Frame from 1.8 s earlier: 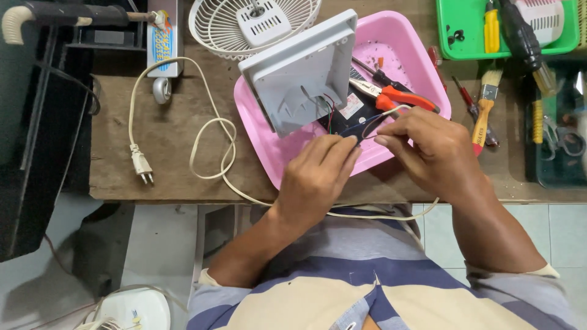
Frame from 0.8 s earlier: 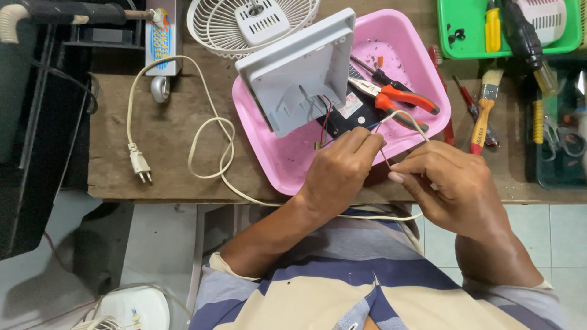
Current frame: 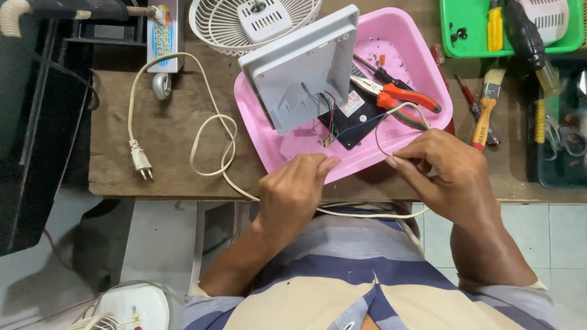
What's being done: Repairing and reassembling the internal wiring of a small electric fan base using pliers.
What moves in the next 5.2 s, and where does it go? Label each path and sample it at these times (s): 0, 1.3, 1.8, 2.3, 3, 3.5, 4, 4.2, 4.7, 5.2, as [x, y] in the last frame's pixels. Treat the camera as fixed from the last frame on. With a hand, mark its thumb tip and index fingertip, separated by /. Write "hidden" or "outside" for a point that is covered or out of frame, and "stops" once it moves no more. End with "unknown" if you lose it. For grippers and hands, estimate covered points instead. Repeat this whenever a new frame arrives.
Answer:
cream power cord with plug: [224, 171] [222, 172] [222, 172] [222, 171] [223, 172] [224, 172] [225, 175] [223, 172] [225, 170] [226, 159]
left hand: [339, 163]/[322, 168] [328, 137]/[335, 111] [329, 131]/[334, 115] [328, 129]/[329, 125] [321, 121]/[322, 125] [317, 121]/[319, 132] [340, 128]/[338, 124] [337, 122]/[338, 115] [356, 142]/[331, 110] [328, 132]/[329, 107]
right hand: [390, 159]/[396, 157] [359, 133]/[352, 129] [356, 135]/[347, 131] [356, 150]/[339, 144] [356, 158]/[347, 144] [358, 165]/[340, 139] [361, 142]/[351, 133] [360, 132]/[353, 121] [367, 129]/[359, 120] [366, 126]/[358, 120]

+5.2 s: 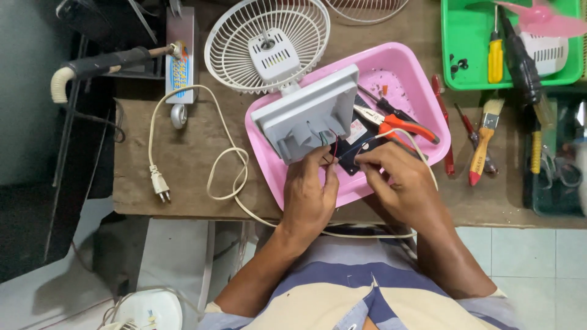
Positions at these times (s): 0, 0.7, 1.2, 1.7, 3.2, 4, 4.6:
cream power cord with plug: [235, 195] [238, 190] [234, 190] [233, 198] [234, 205] stops
left hand: [329, 167]/[330, 146] [334, 160]/[343, 144] [332, 156]/[341, 142] [337, 153]/[344, 139] [341, 159]/[347, 151] [346, 160]/[354, 150] [345, 162]/[352, 154]
right hand: [364, 165]/[356, 160] [358, 174]/[352, 174] [362, 147]/[359, 145] [353, 143]/[354, 142] [363, 148]/[362, 143] [361, 153]/[358, 151] [356, 153]/[353, 150]

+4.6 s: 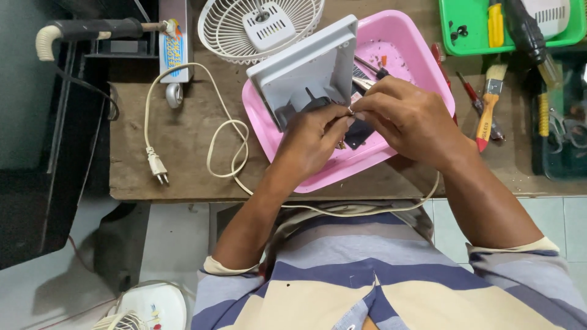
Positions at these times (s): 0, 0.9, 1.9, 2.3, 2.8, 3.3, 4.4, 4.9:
right hand: [360, 112]/[357, 108] [365, 108]/[355, 112] [362, 109]/[356, 102] [363, 111]/[360, 109] [368, 107]/[365, 113] [369, 111]/[364, 112] [365, 122]/[367, 130] [375, 114]/[368, 113]

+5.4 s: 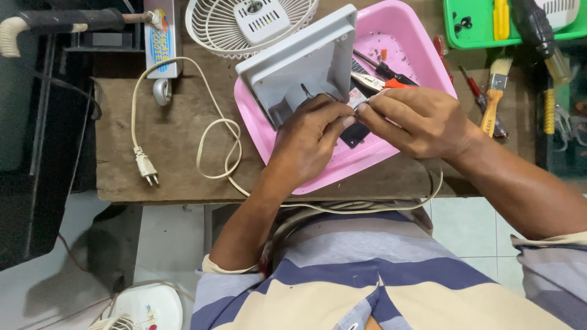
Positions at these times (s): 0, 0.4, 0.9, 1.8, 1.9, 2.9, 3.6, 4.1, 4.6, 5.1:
right hand: [364, 105]/[364, 111] [364, 110]/[363, 115] [367, 108]/[364, 111] [360, 116]/[369, 119] [362, 119]/[370, 125] [370, 115]/[366, 116] [364, 118]/[365, 128] [375, 116]/[369, 114] [370, 114]/[367, 113] [363, 116]/[366, 117]

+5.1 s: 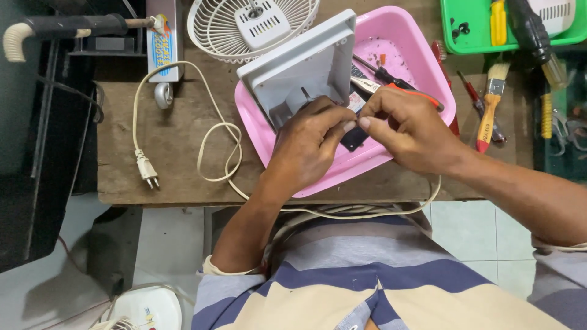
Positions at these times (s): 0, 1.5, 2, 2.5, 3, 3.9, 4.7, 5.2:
right hand: [361, 120]/[364, 121] [363, 118]/[366, 119] [368, 110]/[368, 105] [370, 114]/[363, 114] [365, 109]/[361, 108] [363, 114]/[359, 115] [367, 118]/[368, 112] [365, 113]/[358, 113]

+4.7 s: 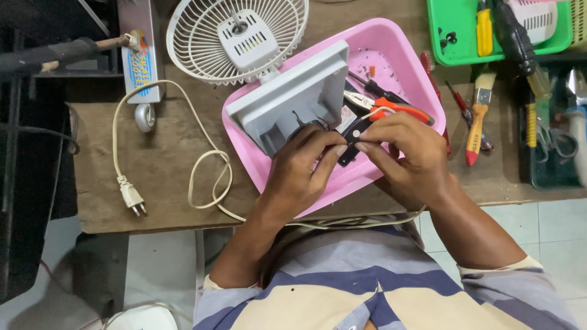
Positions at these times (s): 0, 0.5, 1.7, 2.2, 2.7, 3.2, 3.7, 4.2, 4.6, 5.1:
orange-handled long-nose pliers: [382, 107] [382, 107] [382, 107] [382, 107] [380, 109] [378, 105] [389, 107] [489, 122] [437, 171] [392, 193]
left hand: [342, 144]/[346, 140] [342, 144]/[345, 141] [344, 148]/[343, 149] [347, 153]/[344, 147] [347, 149]/[343, 143] [342, 148]/[340, 140] [333, 150]/[337, 136] [332, 147]/[327, 141] [325, 140]/[325, 130] [324, 143]/[325, 134]
right hand: [361, 142]/[362, 137] [360, 141]/[352, 141] [357, 149]/[354, 145] [389, 117]/[390, 111] [376, 122]/[401, 103] [382, 134]/[408, 104] [402, 124]/[406, 99] [526, 130]/[468, 132] [437, 222]/[410, 165] [413, 220]/[386, 195]

